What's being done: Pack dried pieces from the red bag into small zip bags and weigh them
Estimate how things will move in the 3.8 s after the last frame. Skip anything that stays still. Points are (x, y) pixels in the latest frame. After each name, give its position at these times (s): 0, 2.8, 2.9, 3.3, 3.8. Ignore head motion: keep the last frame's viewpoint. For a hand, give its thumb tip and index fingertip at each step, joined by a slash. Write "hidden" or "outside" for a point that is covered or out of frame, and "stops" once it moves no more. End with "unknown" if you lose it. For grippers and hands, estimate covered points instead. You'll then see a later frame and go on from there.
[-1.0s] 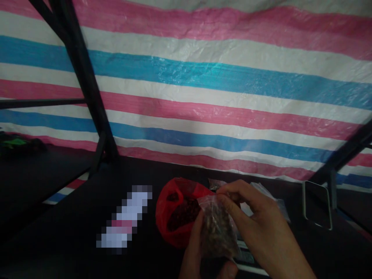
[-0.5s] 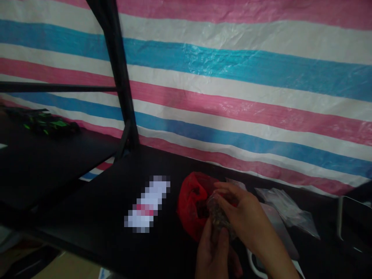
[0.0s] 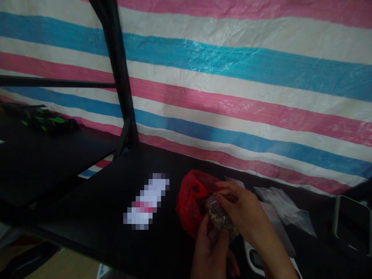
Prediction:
small clear zip bag of dried pieces: (220, 215) (276, 215) (276, 209) (231, 215) (222, 217)
right hand: (218, 195)/(212, 185) (289, 201)/(286, 199) (289, 199)/(287, 197) (231, 187)/(228, 178) (222, 192)/(215, 184)

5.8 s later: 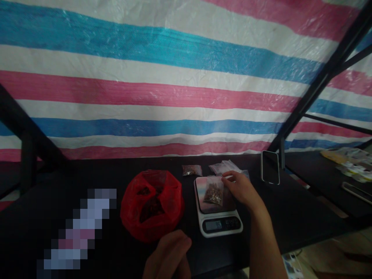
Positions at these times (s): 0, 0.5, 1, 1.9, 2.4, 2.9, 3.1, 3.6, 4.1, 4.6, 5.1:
small clear zip bag of dried pieces: (214, 192) (189, 202) (120, 223) (138, 214) (128, 217) (143, 215) (141, 214) (137, 211) (134, 209) (174, 195) (214, 196)
small clear plastic scoop cup: hidden hidden hidden hidden hidden (154, 192) (145, 198) (144, 188) (151, 197) (157, 204) (157, 204)
red plastic bag of dried pieces: (152, 205) (152, 205) (154, 205) (159, 208) (155, 210) stops
right hand: (222, 178)/(221, 177) (191, 192)/(187, 187) (154, 194)/(152, 195) (162, 202)/(159, 196) (157, 203)/(156, 201) (153, 188)/(156, 180) (139, 206)/(135, 189) (142, 193)/(132, 185) (142, 204)/(138, 208) (179, 172)/(182, 177) (224, 175)/(222, 176)

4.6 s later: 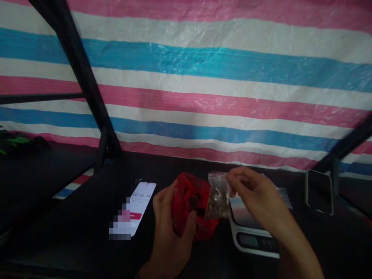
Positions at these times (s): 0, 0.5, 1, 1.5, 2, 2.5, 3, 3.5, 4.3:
small clear zip bag of dried pieces: (218, 197) (249, 207) (249, 207) (249, 207) (242, 201) (210, 211) (217, 217) (217, 216) (216, 203)
left hand: (186, 206)/(176, 182) (182, 203)/(181, 190) (187, 208)/(192, 202) (188, 208)/(197, 206) (217, 224)/(215, 210) (210, 212)/(214, 213) (212, 211)/(220, 215) (217, 214)/(219, 217) unknown
right hand: (226, 176)/(226, 181) (262, 187)/(258, 188) (268, 183)/(261, 184) (258, 189)/(255, 191) (246, 184)/(245, 177) (206, 194)/(198, 186) (210, 196)/(200, 188) (210, 196)/(200, 188) (225, 190)/(222, 179)

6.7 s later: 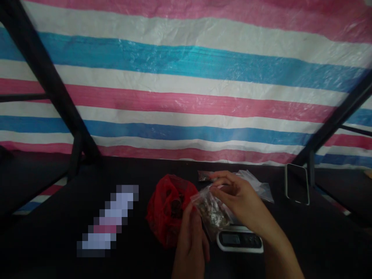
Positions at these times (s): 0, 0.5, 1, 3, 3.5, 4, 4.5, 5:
small clear zip bag of dried pieces: (212, 210) (188, 213) (192, 217) (230, 203) (230, 203) (220, 201) (189, 211) (184, 210)
left hand: (198, 212)/(194, 203) (183, 205)/(192, 212) (176, 205)/(193, 215) unknown
right hand: (210, 188)/(208, 178) (183, 194)/(177, 186) (186, 194)/(180, 186) (249, 183)/(246, 186) (241, 187)/(238, 187) (227, 189)/(222, 178) (193, 197)/(189, 183) (183, 200)/(179, 186)

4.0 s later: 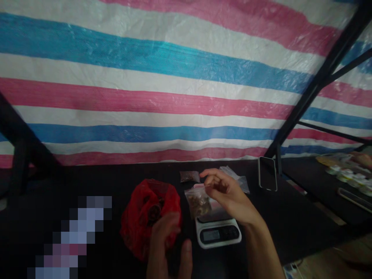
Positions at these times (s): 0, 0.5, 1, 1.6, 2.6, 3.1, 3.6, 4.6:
small clear zip bag of dried pieces: (198, 202) (166, 217) (160, 218) (163, 214) (205, 169) (187, 179) stops
small clear zip bag: hidden hidden hidden hidden hidden hidden (206, 167) (121, 240)
right hand: (204, 189)/(199, 178) (169, 203)/(165, 188) (158, 207)/(153, 193) (159, 203)/(157, 182) (209, 165)/(208, 165) (195, 173)/(191, 170) (203, 168)/(199, 170) (132, 247)/(90, 264)

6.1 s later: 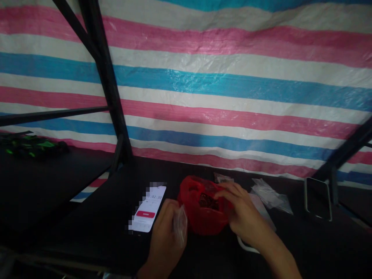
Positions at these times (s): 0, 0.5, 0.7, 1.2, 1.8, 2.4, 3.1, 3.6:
small clear zip bag: (180, 225) (196, 209) (194, 221) (213, 260) (221, 259) (199, 227) (204, 215) (209, 218)
small clear plastic scoop cup: (202, 204) (202, 204) (202, 204) (204, 207) (206, 211) (208, 206) (212, 203) (213, 207)
left hand: (179, 214)/(183, 219) (186, 210)/(193, 209) (180, 223)/(191, 211) (196, 251)/(206, 237) (198, 254)/(213, 235) (199, 222)/(200, 214) (205, 212)/(206, 204) (211, 221)/(207, 199)
right hand: (229, 211)/(212, 202) (223, 216)/(215, 214) (211, 204)/(209, 199) (205, 213)/(200, 208) (216, 215)/(208, 214) (212, 204)/(207, 203) (213, 200)/(211, 199) (214, 206)/(212, 200)

